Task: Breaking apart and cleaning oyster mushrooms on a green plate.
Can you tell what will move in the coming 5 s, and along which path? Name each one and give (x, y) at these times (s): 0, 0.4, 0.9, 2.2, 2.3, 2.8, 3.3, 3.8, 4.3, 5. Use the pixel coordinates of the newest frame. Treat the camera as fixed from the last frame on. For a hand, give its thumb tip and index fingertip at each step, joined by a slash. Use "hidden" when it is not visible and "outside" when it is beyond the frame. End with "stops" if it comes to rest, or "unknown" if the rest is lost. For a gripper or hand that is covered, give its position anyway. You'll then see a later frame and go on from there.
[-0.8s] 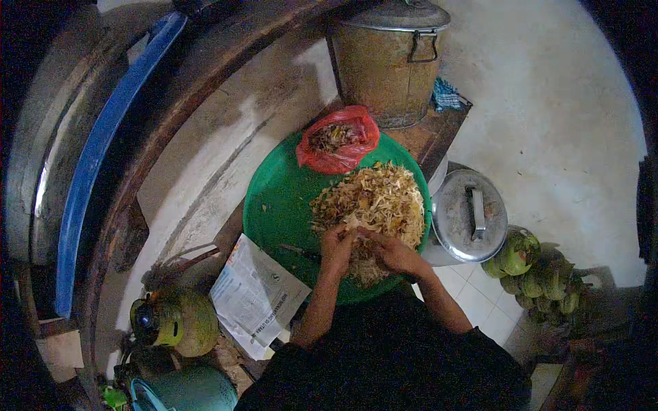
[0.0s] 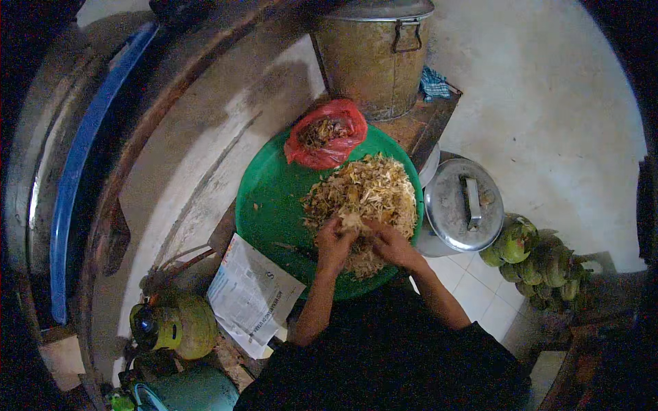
small black-handled knife: (297, 249) (297, 249) (297, 249) (297, 249) (297, 249) (293, 244) (316, 246) (405, 250) (452, 215) (462, 197)
pale oyster mushroom piece: (353, 222) (359, 221) (363, 217) (366, 207) (373, 207) hidden hidden hidden hidden hidden
left hand: (356, 228)/(351, 218) (352, 228)/(348, 220) (360, 220)/(357, 213) (362, 219)/(356, 206) (365, 223)/(360, 206) (314, 253)/(320, 240) (308, 256)/(311, 243) (378, 253)/(381, 244) (371, 211)/(368, 206) (330, 257)/(316, 251)
right hand: (376, 232)/(370, 217) (376, 232)/(371, 217) (379, 223)/(378, 217) (378, 221)/(376, 208) (382, 217)/(381, 197) (396, 241)/(400, 231) (385, 241)/(389, 241) (416, 263)/(413, 256) (446, 224)/(451, 222) (453, 208)/(466, 200)

